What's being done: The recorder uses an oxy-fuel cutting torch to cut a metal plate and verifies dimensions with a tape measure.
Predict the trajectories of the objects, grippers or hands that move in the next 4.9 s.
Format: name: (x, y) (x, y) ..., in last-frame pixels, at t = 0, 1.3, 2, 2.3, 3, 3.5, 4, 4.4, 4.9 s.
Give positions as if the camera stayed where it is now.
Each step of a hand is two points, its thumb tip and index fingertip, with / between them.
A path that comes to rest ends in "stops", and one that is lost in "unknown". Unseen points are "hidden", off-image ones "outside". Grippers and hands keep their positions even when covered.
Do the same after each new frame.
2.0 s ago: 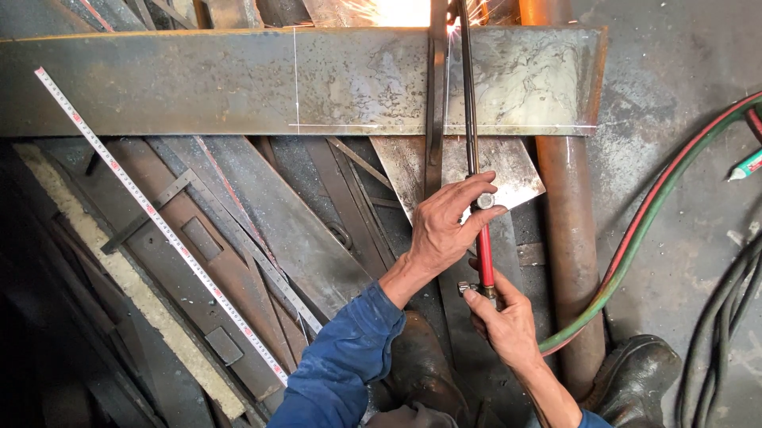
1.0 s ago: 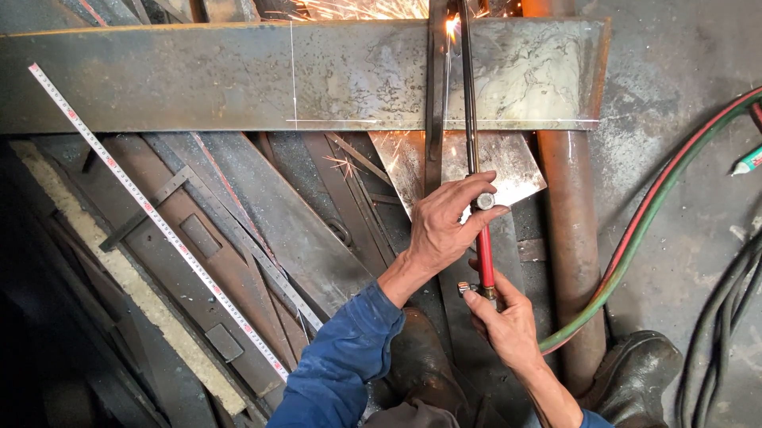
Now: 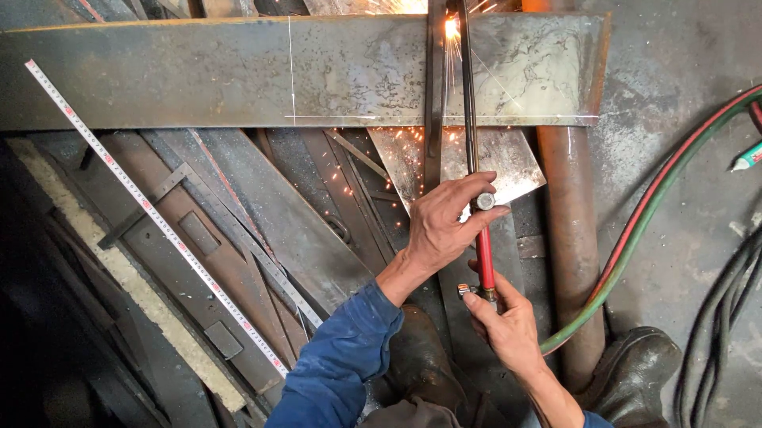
right hand: (467, 298)/(470, 265) (467, 304)/(472, 271) (466, 305)/(469, 271) (466, 306)/(469, 273) (465, 308)/(468, 277) (465, 311)/(469, 276) (464, 312)/(470, 278) stops

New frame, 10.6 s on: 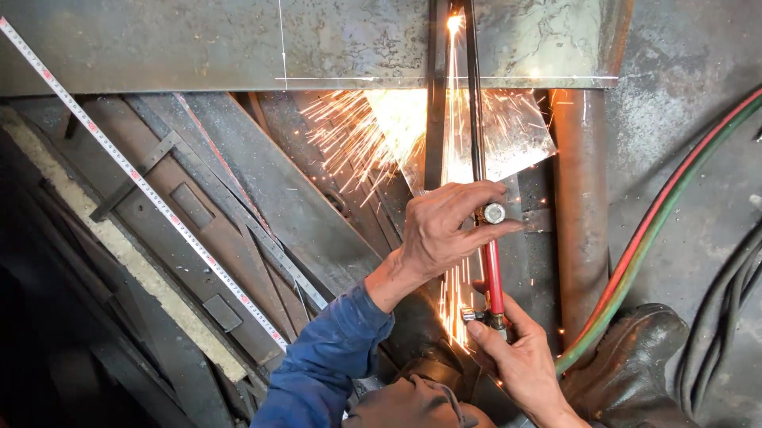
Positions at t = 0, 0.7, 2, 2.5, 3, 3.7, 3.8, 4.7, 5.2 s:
right hand: (472, 328)/(474, 291) (471, 327)/(473, 288) (469, 333)/(472, 292) (469, 334)/(472, 294) (470, 337)/(472, 294) (469, 339)/(473, 298) (468, 339)/(471, 298) (471, 345)/(476, 304) (471, 350)/(476, 304)

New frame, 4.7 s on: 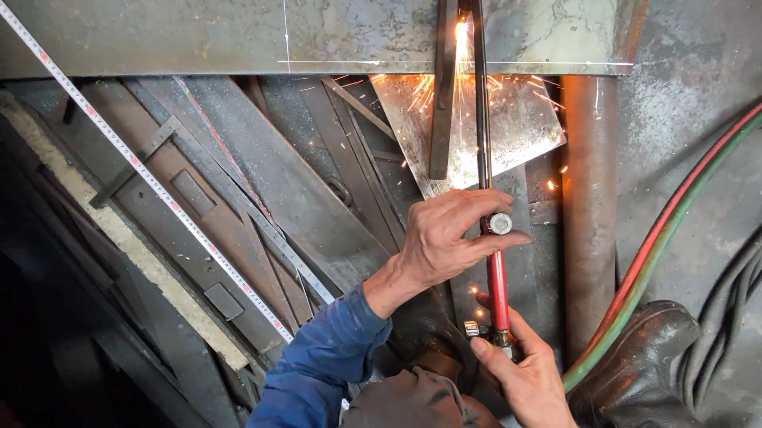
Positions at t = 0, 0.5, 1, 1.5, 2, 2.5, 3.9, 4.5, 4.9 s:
oxy-fuel cutting torch with red handle: (493, 225) (494, 226) (493, 227) (493, 229) (491, 232) (492, 234) (494, 239) stops
left hand: (520, 241)/(505, 203) (521, 242)/(505, 206) (522, 242)/(505, 206) (521, 244)/(504, 210) (520, 246)/(504, 212) (521, 249)/(505, 212) (523, 253)/(506, 217) (522, 258)/(506, 222) (523, 261)/(506, 224)
right hand: (475, 345)/(481, 304) (474, 350)/(481, 303) (474, 352)/(483, 307) (475, 357)/(483, 311) (475, 361)/(482, 313) (475, 363)/(481, 316) (479, 375)/(484, 321) (480, 378)/(484, 324) (477, 380)/(482, 328)

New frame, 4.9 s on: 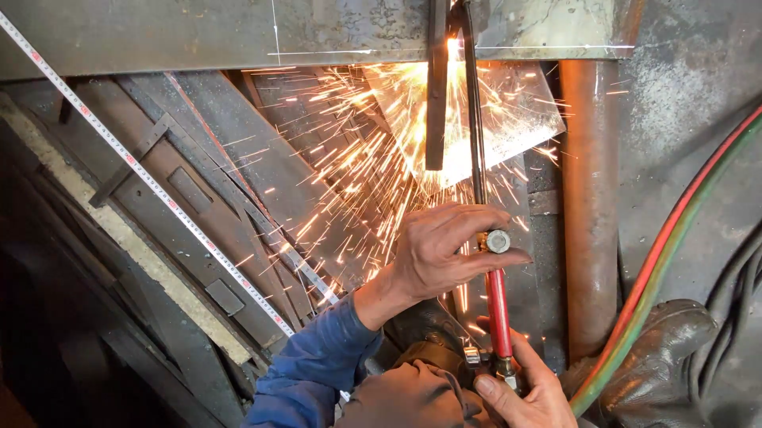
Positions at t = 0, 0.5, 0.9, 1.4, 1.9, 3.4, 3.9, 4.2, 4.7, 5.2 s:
oxy-fuel cutting torch with red handle: (491, 241) (490, 242) (490, 244) (490, 244) (491, 245) (488, 250) (487, 248) (494, 236) (634, 201) (627, 177)
dark steel guide bar: (437, 58) (437, 58) (437, 58) (437, 58) (437, 58) (437, 58) (437, 58) (437, 58) (437, 58) (361, 58)
left hand: (521, 259)/(502, 223) (519, 261)/(502, 223) (519, 259)/(502, 222) (521, 261)/(502, 226) (518, 266)/(504, 227) (518, 270)/(502, 231) (515, 269)/(503, 227) (525, 257)/(516, 216) (418, 21)/(409, 10) (357, 7)/(375, 26)
right hand: (476, 378)/(482, 325) (478, 380)/(485, 328) (478, 382)/(485, 325) (478, 383)/(484, 326) (479, 383)/(486, 328) (479, 392)/(483, 336) (480, 389)/(485, 332) (474, 365)/(480, 310) (537, 323)/(552, 281) (539, 302)/(558, 257)

